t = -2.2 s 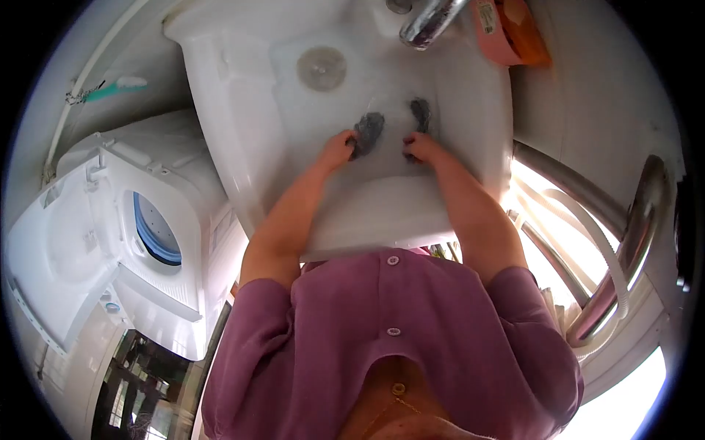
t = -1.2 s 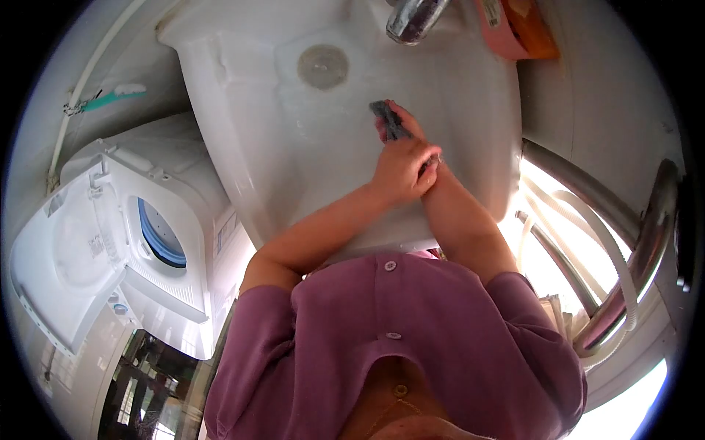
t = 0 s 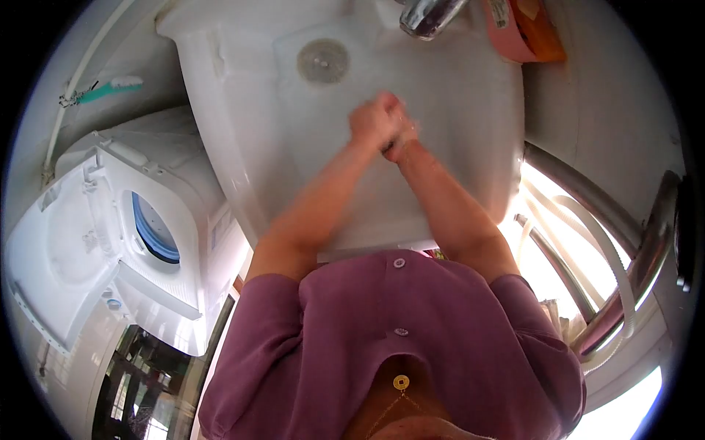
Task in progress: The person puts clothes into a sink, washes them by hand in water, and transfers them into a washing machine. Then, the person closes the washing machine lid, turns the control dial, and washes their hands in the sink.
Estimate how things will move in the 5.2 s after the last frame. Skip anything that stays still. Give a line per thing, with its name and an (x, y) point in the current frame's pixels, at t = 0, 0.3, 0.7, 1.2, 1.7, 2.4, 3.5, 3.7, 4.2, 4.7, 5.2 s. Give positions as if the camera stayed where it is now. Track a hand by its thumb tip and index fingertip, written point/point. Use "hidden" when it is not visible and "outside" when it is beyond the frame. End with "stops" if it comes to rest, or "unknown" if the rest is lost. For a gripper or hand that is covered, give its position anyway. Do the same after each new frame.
small gray garment: (389, 141) (390, 141) (354, 103) (349, 127) (329, 140) hidden (321, 189) (293, 214) (120, 275) (142, 246) hidden
left hand: (403, 114)/(398, 107) (378, 100)/(371, 96) (343, 133)/(342, 123) (335, 136)/(340, 116) (318, 135)/(323, 106) (351, 141)/(357, 146) (301, 218)/(293, 170) (297, 247)/(274, 202) (120, 282)/(112, 270) (135, 243)/(132, 237) (145, 240)/(146, 232)
right hand: (392, 98)/(378, 104) (390, 106)/(382, 105) (394, 110)/(394, 114) (360, 116)/(349, 121) (306, 153)/(310, 147) (282, 202)/(294, 197) (319, 202)/(313, 163) (299, 221)/(284, 195) (340, 191)/(349, 156) (373, 210)/(385, 190) (369, 216)/(379, 198)

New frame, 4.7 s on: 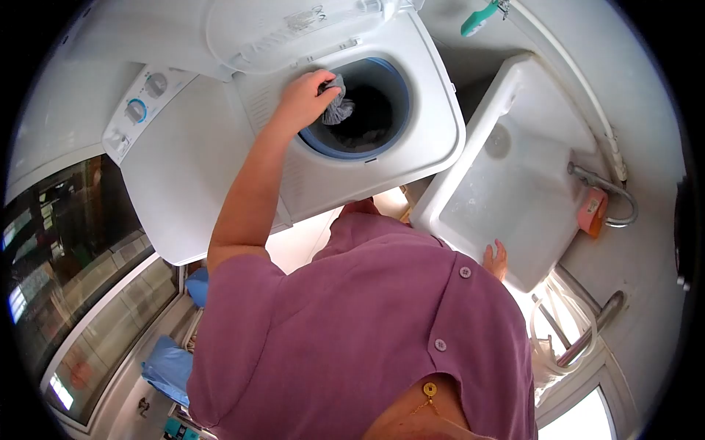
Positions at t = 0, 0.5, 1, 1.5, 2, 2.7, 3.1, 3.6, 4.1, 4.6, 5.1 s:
white washing machine lid: (226, 27) (226, 27) (226, 27) (224, 1) (303, 118) (285, 132) (286, 103) stops
left hand: (338, 92)/(334, 83) (330, 101)/(334, 97) (368, 115)/(382, 96) unknown
right hand: (489, 246)/(497, 240) (490, 248)/(498, 242) (490, 250)/(497, 242) (492, 250)/(499, 242) (491, 251)/(498, 243) (493, 256)/(493, 244) (523, 410)/(533, 397) unknown

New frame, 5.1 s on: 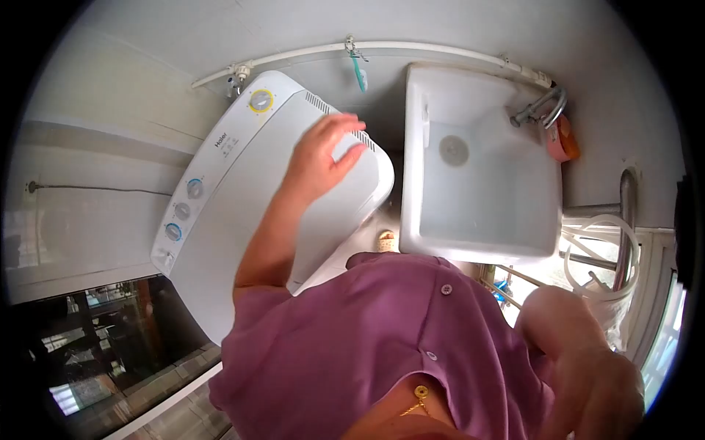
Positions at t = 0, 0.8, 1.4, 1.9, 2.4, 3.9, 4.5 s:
left hand: (361, 147)/(360, 128) (369, 210)/(369, 197) (377, 223)/(379, 209) (377, 229)/(378, 215) (409, 226)/(411, 213) (520, 133)/(522, 139) (520, 172)/(517, 160)

